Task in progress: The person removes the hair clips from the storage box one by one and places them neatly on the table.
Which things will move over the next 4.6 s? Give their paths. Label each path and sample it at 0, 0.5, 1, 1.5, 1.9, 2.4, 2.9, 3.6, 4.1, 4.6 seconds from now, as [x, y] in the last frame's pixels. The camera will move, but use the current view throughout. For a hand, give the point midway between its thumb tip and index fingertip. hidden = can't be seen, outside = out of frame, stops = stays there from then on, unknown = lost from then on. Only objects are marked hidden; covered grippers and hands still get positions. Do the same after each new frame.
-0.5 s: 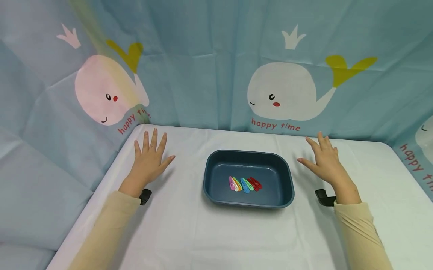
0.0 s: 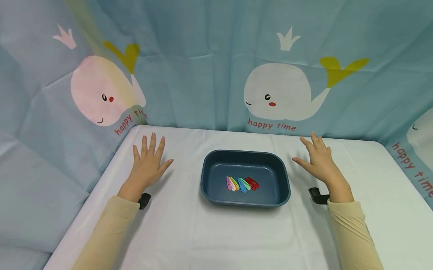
red hair clip: [254, 183] [254, 183] [254, 183] [254, 183] [254, 183] [254, 183] [254, 183] [254, 183] [257, 178] [256, 174]
left hand: [162, 149] [166, 150] [175, 152] [199, 156] [203, 160] [204, 162] unknown

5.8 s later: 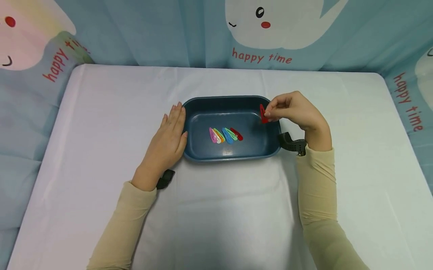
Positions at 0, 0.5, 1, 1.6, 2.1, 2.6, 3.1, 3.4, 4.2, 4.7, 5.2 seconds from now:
red hair clip: [263, 114] [267, 115] [272, 115] [290, 114] [290, 119] [287, 122] [284, 121] [286, 123] [282, 121] stops
right hand: [264, 114] [267, 113] [270, 113] [287, 112] [286, 116] [282, 118] [281, 118] [283, 119] [286, 110] [283, 103] [265, 112]

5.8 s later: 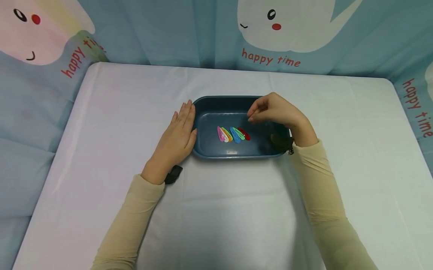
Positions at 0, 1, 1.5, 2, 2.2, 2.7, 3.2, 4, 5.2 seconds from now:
red hair clip: [244, 134] [244, 134] [245, 134] [245, 134] [246, 133] [245, 132] [245, 131] [247, 122] [274, 114]
right hand: [247, 117] [241, 128] [242, 131] [241, 132] [241, 131] [242, 130] [241, 128] [245, 118] [273, 111]

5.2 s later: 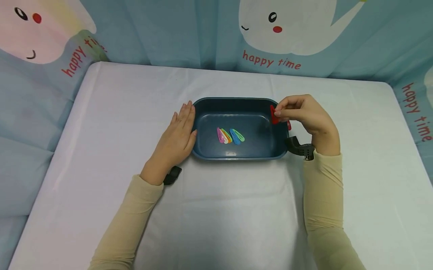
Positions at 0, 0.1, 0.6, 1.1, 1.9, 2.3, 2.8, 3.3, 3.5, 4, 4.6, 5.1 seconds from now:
red hair clip: [274, 116] [276, 115] [288, 113] [297, 113] [295, 121] stops
right hand: [274, 113] [276, 112] [288, 110] [296, 110] [293, 118] [291, 119] [291, 120] [295, 119] [296, 119] [297, 118] [298, 115] [298, 112]

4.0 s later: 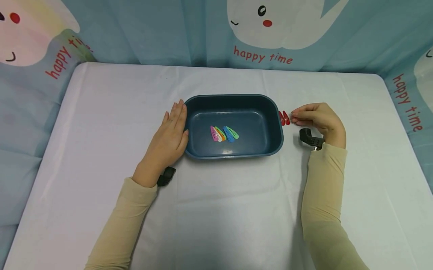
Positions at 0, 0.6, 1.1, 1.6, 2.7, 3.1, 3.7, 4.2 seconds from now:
right hand: [290, 113] [291, 110] [290, 107] [287, 106] [264, 109] [248, 113] [231, 119] [230, 125]

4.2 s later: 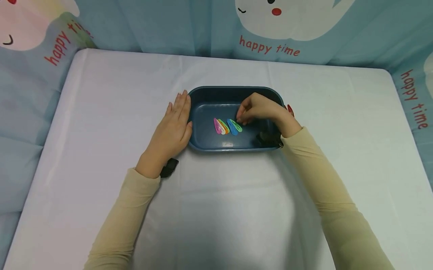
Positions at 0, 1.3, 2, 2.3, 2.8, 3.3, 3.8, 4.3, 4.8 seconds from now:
green hair clip: [236, 126] [236, 125] [236, 120] [237, 119] [237, 119] [241, 116] [245, 111] [256, 104] [274, 99]
right hand: [234, 118] [232, 123] [233, 117] [234, 116] [234, 116] [239, 114] [243, 108] [256, 102] [274, 96]

